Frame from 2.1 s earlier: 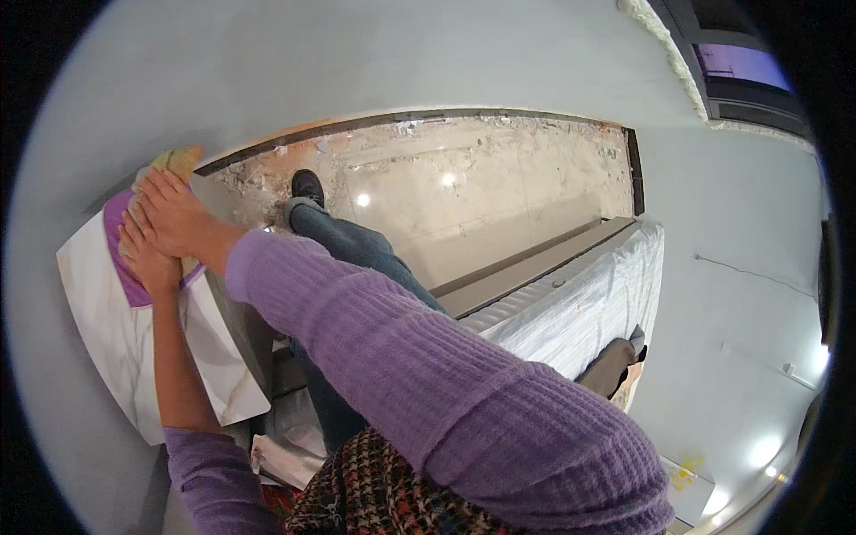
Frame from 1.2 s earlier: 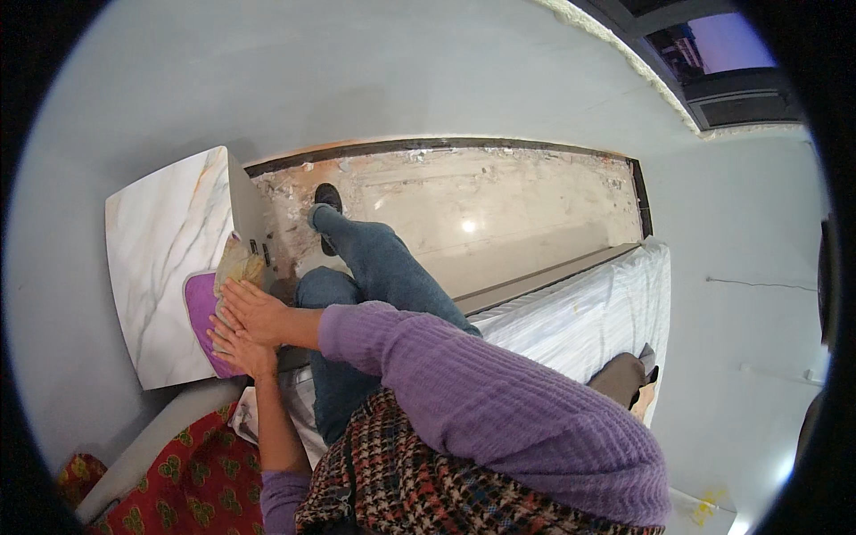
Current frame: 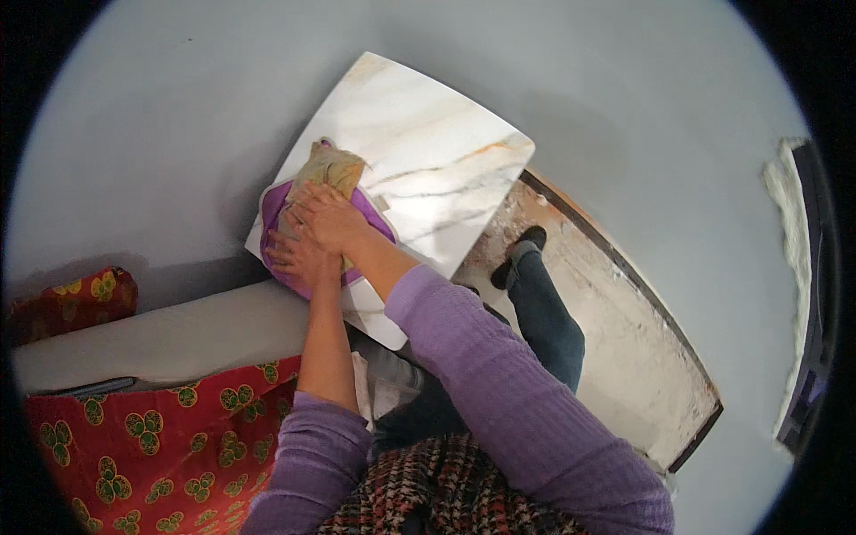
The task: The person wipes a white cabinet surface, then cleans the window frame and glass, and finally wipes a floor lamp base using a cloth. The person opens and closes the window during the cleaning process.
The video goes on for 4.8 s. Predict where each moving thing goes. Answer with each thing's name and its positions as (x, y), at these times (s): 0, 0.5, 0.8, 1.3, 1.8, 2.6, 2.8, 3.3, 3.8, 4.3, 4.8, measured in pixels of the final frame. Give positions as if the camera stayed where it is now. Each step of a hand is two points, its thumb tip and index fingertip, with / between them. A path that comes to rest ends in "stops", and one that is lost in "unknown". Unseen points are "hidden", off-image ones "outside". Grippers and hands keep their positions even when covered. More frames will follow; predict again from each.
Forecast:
olive and purple cleaning cloths: (321, 207) (327, 163) (352, 120) (394, 114) (454, 149) (424, 260) (408, 273) (368, 252) (340, 178) (400, 259) (378, 303)
left hand: (320, 227)/(283, 214) (317, 177)/(293, 161) (339, 124)/(323, 104) (406, 103)/(403, 76) (472, 144)/(469, 115) (456, 276)/(441, 241) (433, 297)/(414, 266) (377, 271)/(353, 254) (356, 177)/(314, 161) (412, 279)/(385, 248) (365, 303)/(357, 287)
right hand: (299, 230)/(292, 207) (304, 170)/(299, 153) (330, 114)/(328, 101) (403, 95)/(412, 87) (467, 138)/(480, 116) (440, 277)/(450, 240) (420, 301)/(424, 264) (362, 281)/(354, 248) (593, 345)/(607, 324) (562, 391)/(577, 364) (551, 414)/(564, 382)

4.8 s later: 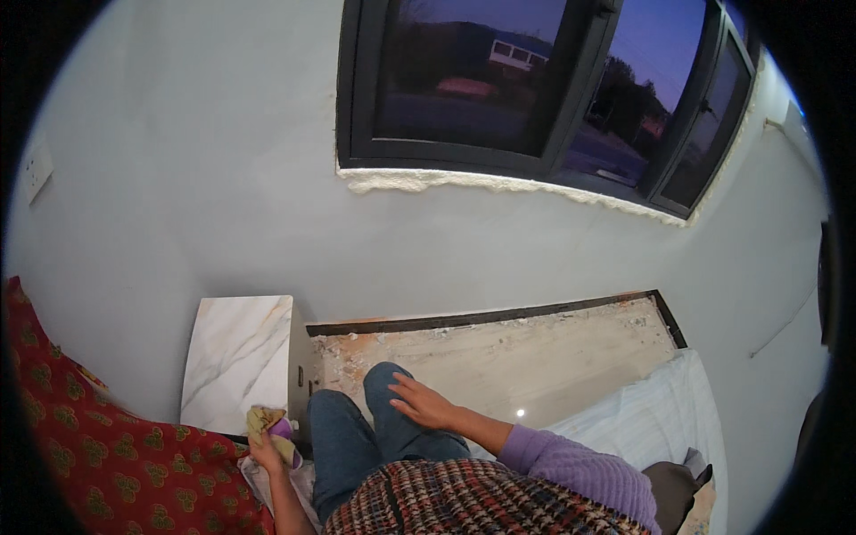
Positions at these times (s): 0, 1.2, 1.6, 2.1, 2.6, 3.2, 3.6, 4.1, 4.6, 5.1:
olive and purple cleaning cloths: (272, 428) (361, 234) (419, 181) (425, 127) outside hidden outside (390, 54) (386, 21) outside
left hand: (262, 429)/(255, 425) (351, 222)/(356, 247) (429, 177)/(417, 176) (425, 108)/(413, 106) (389, 13)/(358, 1) (317, 110)/(311, 102) (341, 103)/(341, 99) (376, 96)/(369, 91) unknown
right hand: (394, 404)/(390, 385) (374, 219)/(368, 195) (451, 167)/(447, 158) (415, 134)/(423, 120) outside unknown

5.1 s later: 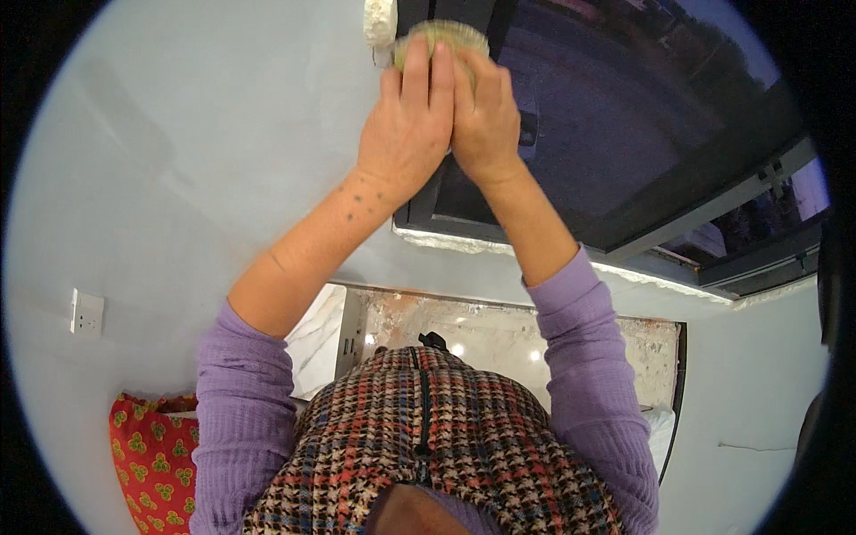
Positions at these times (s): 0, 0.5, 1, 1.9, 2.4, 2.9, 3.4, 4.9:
olive and purple cleaning cloths: (441, 56) (425, 186) (426, 248) (517, 252) (735, 194) (659, 227) (727, 197) (681, 236)
left hand: (434, 101)/(439, 50) (415, 205)/(421, 181) (420, 245)/(422, 214) (509, 255)/(528, 219) (715, 198)/(744, 181) (643, 228)/(659, 214) (719, 195)/(739, 189) (670, 238)/(695, 217)
right hand: (449, 93)/(444, 57) (428, 204)/(425, 185) (428, 242)/(430, 223) (516, 265)/(530, 235) (724, 209)/(748, 195) (654, 233)/(670, 221) (720, 199)/(738, 194) (663, 243)/(695, 228)

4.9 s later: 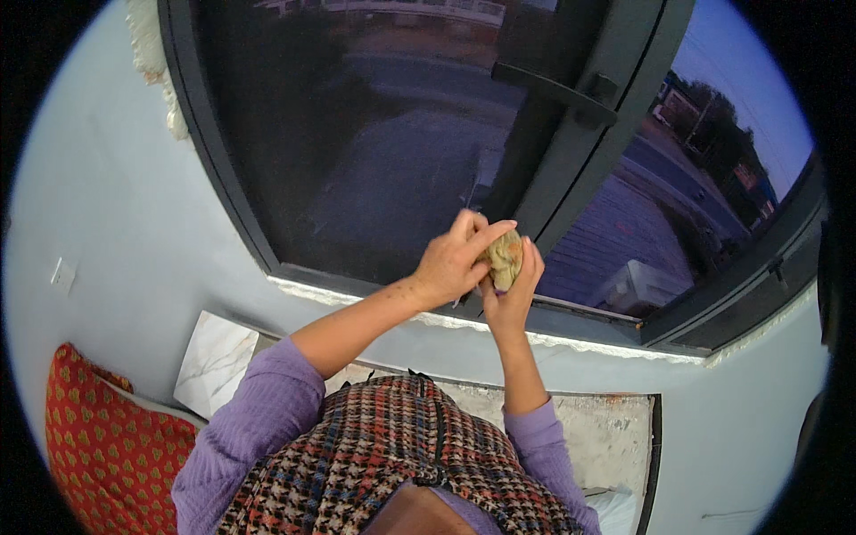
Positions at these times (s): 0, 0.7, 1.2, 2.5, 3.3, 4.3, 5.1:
olive and purple cleaning cloths: (502, 258) (434, 256) (428, 155) (513, 166) (457, 199) (356, 201) (337, 212)
left hand: (482, 262)/(508, 225) (414, 259)/(420, 239) (408, 151)/(415, 130) (489, 154)/(510, 137) (441, 194)/(453, 176) (339, 204)/(342, 183) (324, 223)/(324, 200)
right hand: (485, 273)/(523, 243) (435, 267)/(426, 245) (440, 171)/(425, 140) (519, 184)/(519, 151) (471, 215)/(473, 184) (370, 214)/(353, 189) (349, 226)/(331, 205)

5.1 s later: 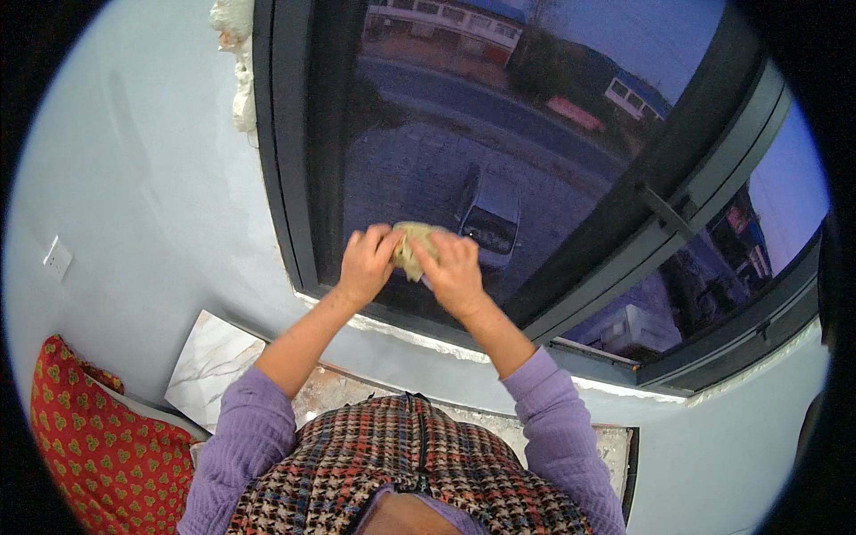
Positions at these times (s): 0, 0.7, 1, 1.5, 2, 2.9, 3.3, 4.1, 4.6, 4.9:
olive and purple cleaning cloths: (413, 249) (444, 32) (387, 179) (347, 222) (345, 33) (422, 289) (406, 308) (442, 343) (485, 370) (491, 372)
left hand: (391, 256)/(401, 233) outside (358, 182)/(365, 152) (325, 221)/(325, 199) (317, 31)/(325, 3) (347, 254)/(356, 240) (387, 291)/(389, 261) (420, 236)/(394, 185) (460, 202)/(449, 152) (455, 203)/(449, 153)
right hand: (426, 266)/(413, 243) (471, 38)/outside (403, 188)/(383, 160) (358, 221)/(343, 201) (372, 22)/outside (429, 277)/(404, 272) (420, 291)/(379, 297) (440, 345)/(448, 314) (486, 371)/(493, 345) (491, 375)/(498, 346)

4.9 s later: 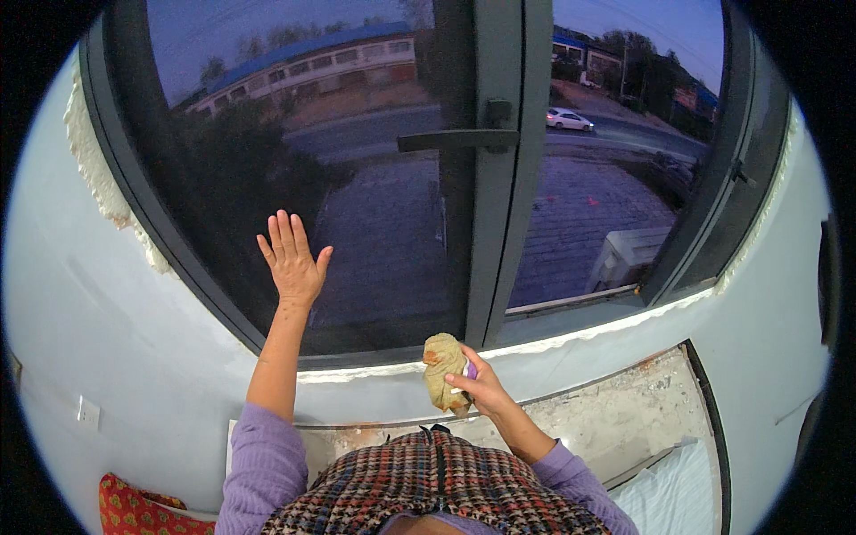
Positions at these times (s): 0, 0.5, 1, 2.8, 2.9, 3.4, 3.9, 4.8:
olive and purple cleaning cloths: (448, 373) (475, 376) (486, 383) (510, 377) (512, 376) (516, 375) (505, 381) (486, 392)
dark-framed window screen sash with handle: (301, 127) (301, 127) (302, 122) (297, 129) (298, 129) (300, 130) (259, 153) (151, 303)
left hand: (332, 246)/(294, 214) (442, 165)/(424, 112) (480, 153)/(447, 145) (488, 158)/(477, 168) (489, 160)/(453, 156) (473, 185)/(440, 161) (419, 367)/(328, 286) outside/(180, 446)
right hand: (444, 376)/(448, 346) (472, 381)/(476, 348) (486, 387)/(490, 354) (511, 382)/(516, 352) (511, 381)/(517, 348) (514, 380)/(520, 347) (504, 386)/(508, 353) (490, 400)/(475, 365)

